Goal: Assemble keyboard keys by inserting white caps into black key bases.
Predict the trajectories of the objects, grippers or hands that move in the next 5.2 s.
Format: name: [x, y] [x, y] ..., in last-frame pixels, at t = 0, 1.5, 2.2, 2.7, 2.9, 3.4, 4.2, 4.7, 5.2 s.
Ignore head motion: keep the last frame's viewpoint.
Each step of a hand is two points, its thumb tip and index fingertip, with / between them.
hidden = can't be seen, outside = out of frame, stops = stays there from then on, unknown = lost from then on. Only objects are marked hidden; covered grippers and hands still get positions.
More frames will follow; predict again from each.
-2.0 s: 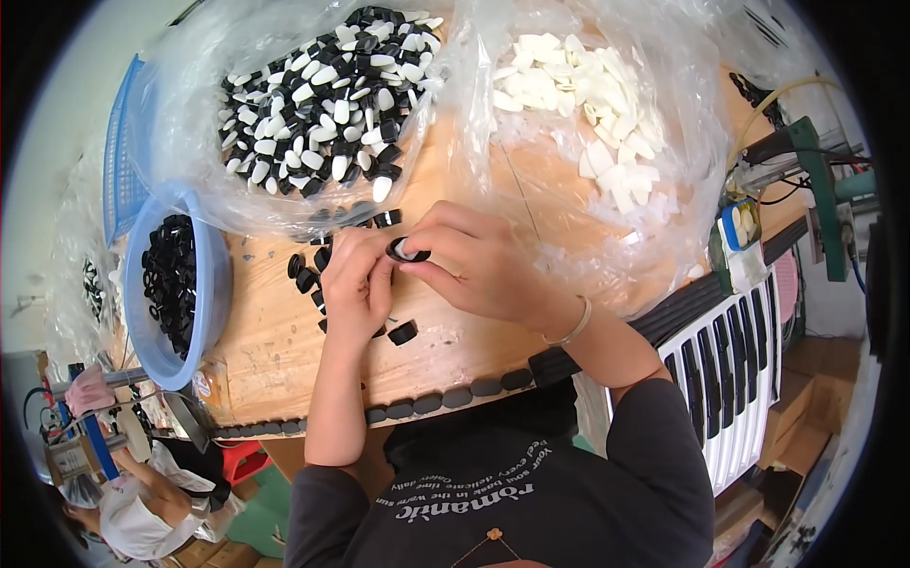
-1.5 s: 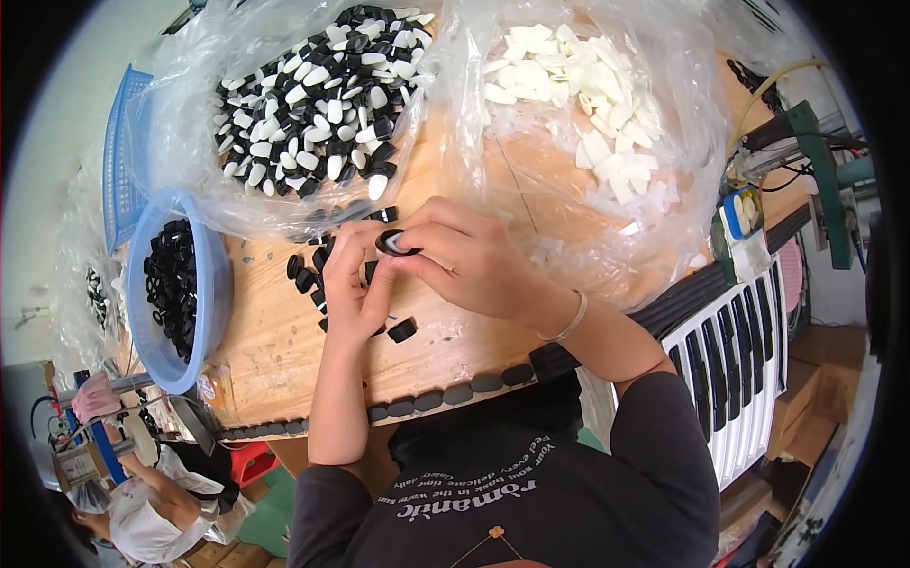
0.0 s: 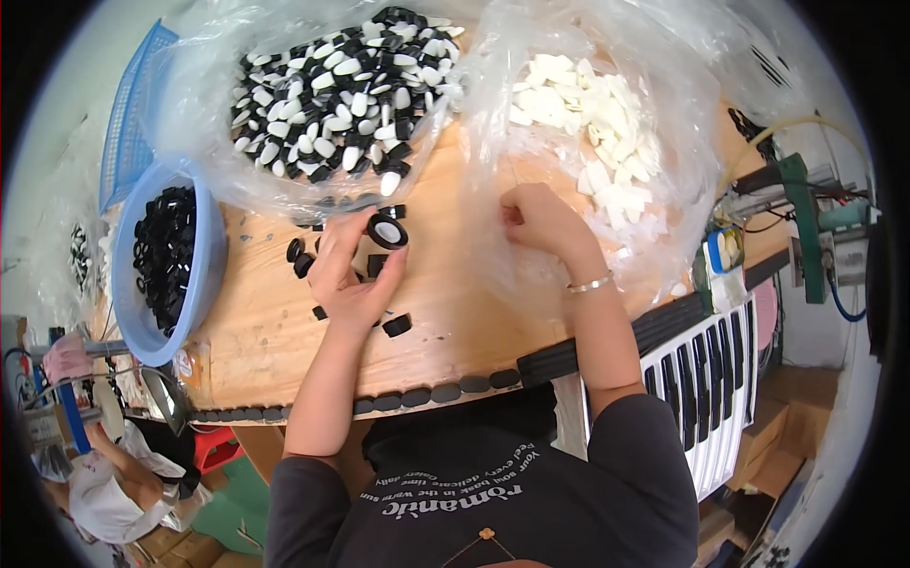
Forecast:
black oval key base: [387, 231] [417, 256] [386, 230] [414, 233] [422, 238] [426, 252] [439, 214] hidden hidden
white tapered cap: [387, 233] hidden [386, 231] [411, 235] [410, 242] [409, 263] [420, 226] hidden hidden
left hand: [396, 244]/[371, 209] [418, 254]/[409, 230] [404, 243]/[378, 212] [414, 247]/[398, 214] [423, 253]/[410, 217] [425, 267]/[417, 229] [401, 235]/[402, 233] [398, 248]/[374, 232] [381, 253]/[386, 234]
right hand: [509, 232]/[513, 222] [423, 259]/[411, 246] [483, 174]/[481, 176] [501, 160]/[506, 163] [448, 221]/[449, 220] [429, 249]/[438, 241] [442, 228]/[435, 205] [418, 81]/[433, 53] [554, 260]/[559, 251]

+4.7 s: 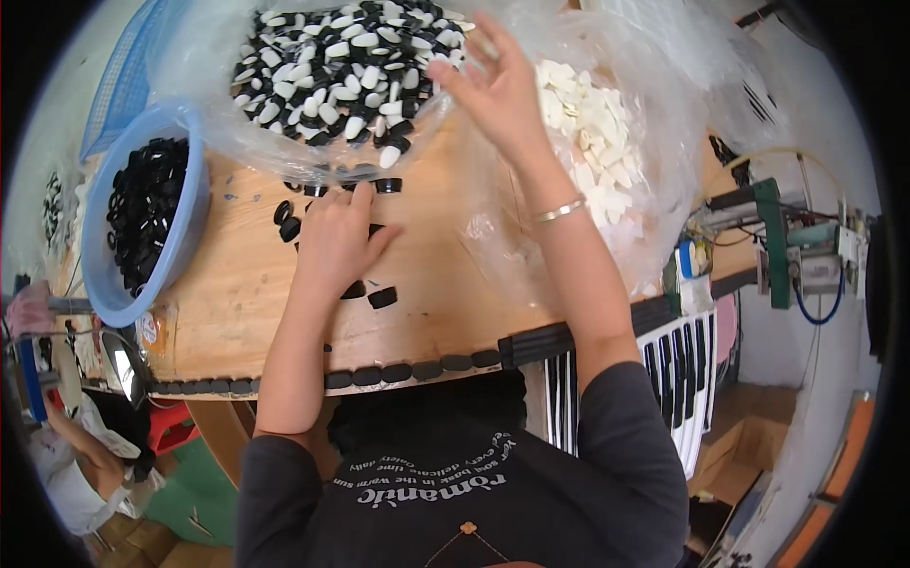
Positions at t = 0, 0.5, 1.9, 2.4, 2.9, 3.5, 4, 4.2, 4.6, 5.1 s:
black oval key base: hidden hidden [403, 206] [417, 198] [421, 205] [426, 196] [419, 205] [416, 210] stops
white tapered cap: hidden hidden [416, 213] [437, 199] [441, 207] [424, 199] [425, 204] [420, 209] [413, 213] [398, 209]
left hand: [391, 223]/[369, 204] [370, 227]/[378, 209] [404, 224]/[397, 185] [398, 212]/[398, 202] [404, 213]/[403, 209] [393, 211]/[394, 206] [399, 213]/[400, 208] [401, 211]/[403, 206] [401, 218]/[404, 208] [406, 220]/[408, 185]
right hand: [448, 62]/[462, 41] [536, 252]/[542, 244] [422, 221]/[418, 202] [424, 212]/[413, 194] [425, 216]/[417, 196] [426, 216]/[434, 191] [421, 218]/[439, 203] [420, 221]/[431, 208] [421, 224]/[426, 212] [411, 227]/[414, 214]

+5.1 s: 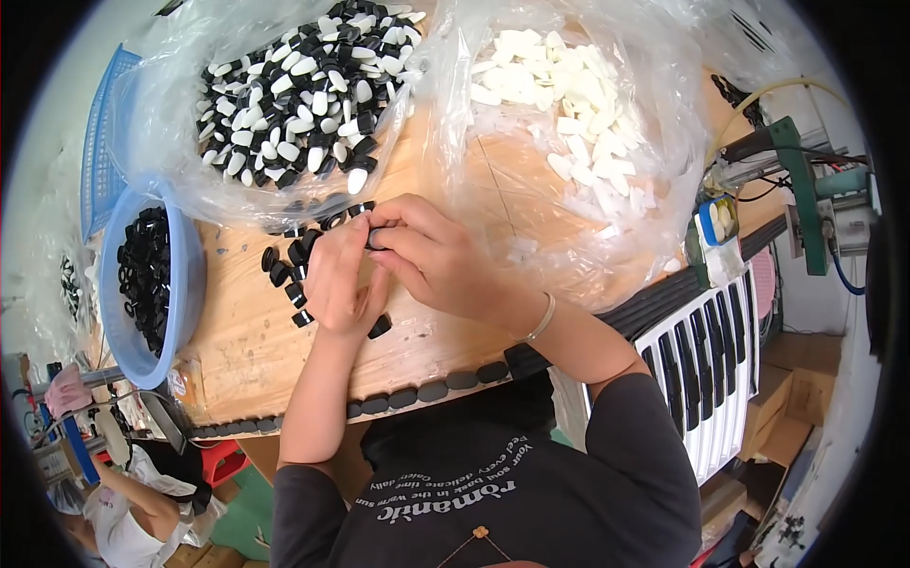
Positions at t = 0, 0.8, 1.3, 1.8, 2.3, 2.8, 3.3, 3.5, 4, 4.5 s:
black oval key base: [377, 239] [336, 239] [359, 240] [359, 245] [380, 247] [386, 243] [387, 246] [381, 238] [385, 249] [389, 256]
white tapered cap: [363, 239] [336, 238] [359, 240] [360, 244] [373, 251] [380, 246] [380, 249] [374, 241] [383, 249] [388, 256]
left hand: [378, 246]/[362, 215] [356, 254]/[316, 215] [362, 257]/[340, 217] [370, 260]/[350, 219] [381, 262]/[370, 226] [387, 261]/[377, 221] [388, 264]/[380, 228] [386, 258]/[370, 221] [392, 260]/[375, 228] [397, 266]/[376, 231]
right hand: [378, 257]/[376, 244] [557, 173]/[560, 160] [587, 184]/[593, 168] [627, 210]/[632, 194] [586, 182]/[585, 179] [582, 156]/[581, 151] [570, 194]/[564, 186] [574, 171]/[569, 164] [427, 245]/[421, 233] [398, 251]/[394, 228]

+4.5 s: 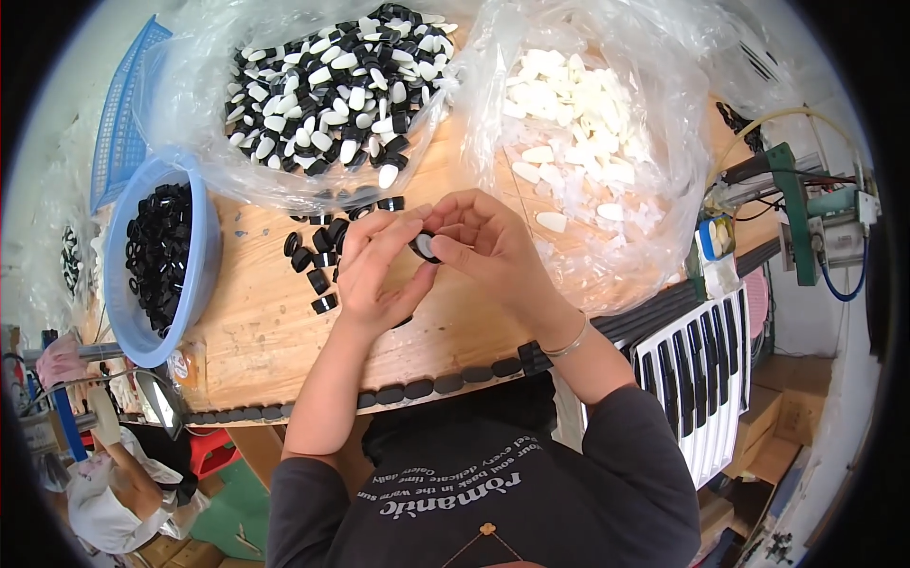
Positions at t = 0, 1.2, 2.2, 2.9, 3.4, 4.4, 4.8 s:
black oval key base: [425, 246] [381, 218] [418, 234] [422, 250] [422, 230] hidden hidden
white tapered cap: [424, 246] [380, 218] hidden hidden hidden hidden hidden
left hand: [427, 258]/[416, 220] [396, 233]/[379, 199] [419, 247]/[410, 212] [432, 261]/[419, 225] [426, 243]/[422, 206] [372, 230]/[364, 220] [376, 257]/[374, 234]
right hand: [436, 240]/[433, 220] [525, 196]/[521, 180] [450, 225]/[444, 218] [428, 237]/[445, 237] [426, 222]/[429, 212] [395, 160]/[401, 137] [474, 166]/[479, 157]

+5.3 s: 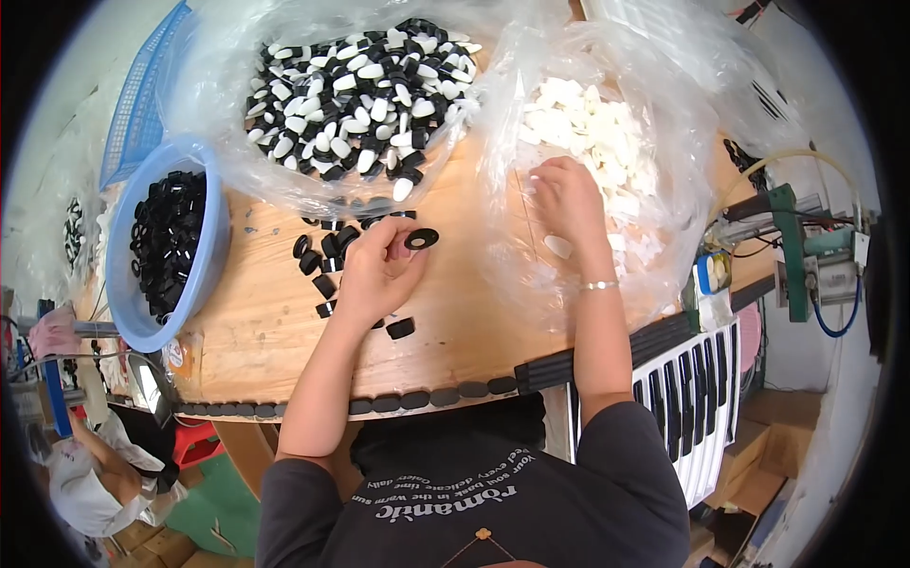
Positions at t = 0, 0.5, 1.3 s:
right hand: [538, 186]/[534, 177] [438, 242]/[434, 229] [430, 249]/[426, 235]

